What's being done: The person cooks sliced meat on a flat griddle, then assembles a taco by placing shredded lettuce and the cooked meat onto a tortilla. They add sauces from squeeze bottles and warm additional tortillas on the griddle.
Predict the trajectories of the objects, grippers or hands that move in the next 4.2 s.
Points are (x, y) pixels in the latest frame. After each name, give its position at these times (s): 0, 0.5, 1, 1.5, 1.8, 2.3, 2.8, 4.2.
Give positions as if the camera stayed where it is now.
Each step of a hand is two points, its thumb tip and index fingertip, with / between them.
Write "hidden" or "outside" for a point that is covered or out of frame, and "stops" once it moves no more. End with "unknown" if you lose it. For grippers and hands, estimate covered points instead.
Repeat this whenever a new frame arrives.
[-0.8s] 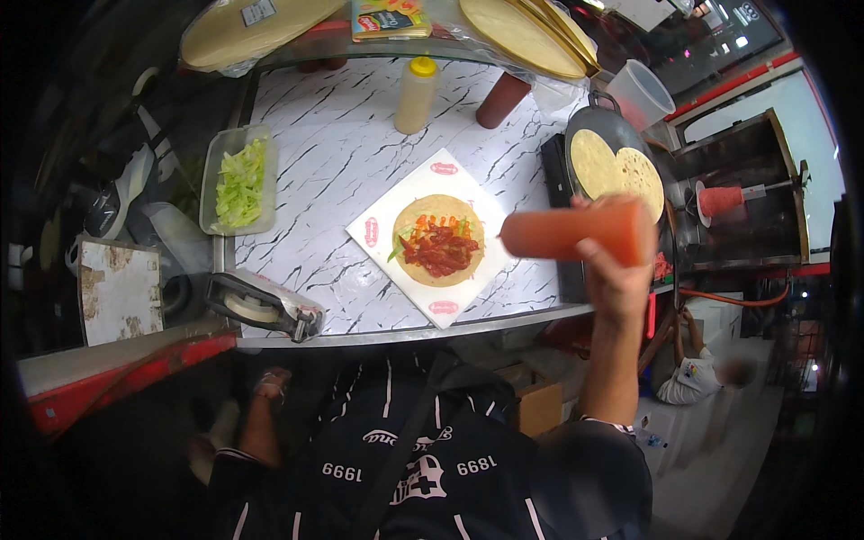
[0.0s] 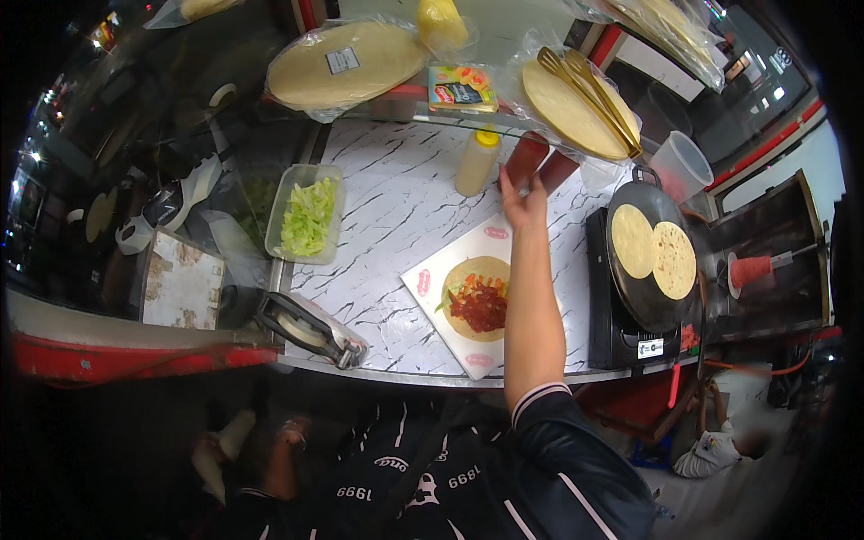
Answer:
mayonnaise squeeze bottle with yellow cap: (477, 163) (455, 205) (623, 296) (572, 300) (583, 298) (570, 301) (570, 278) (465, 153)
left hand: (308, 424)/(309, 421) (313, 422)/(317, 418) (315, 394)/(317, 392) (314, 408)/(315, 409) (321, 408)/(321, 408) (315, 403)/(316, 402) (318, 405)/(316, 406) (365, 406)/(373, 400)
right hand: (535, 174)/(519, 168) (473, 245)/(493, 214) (582, 303)/(603, 263) (568, 308)/(586, 282) (581, 302)/(601, 277) (574, 305)/(594, 275) (564, 285)/(584, 261) (482, 150)/(463, 145)

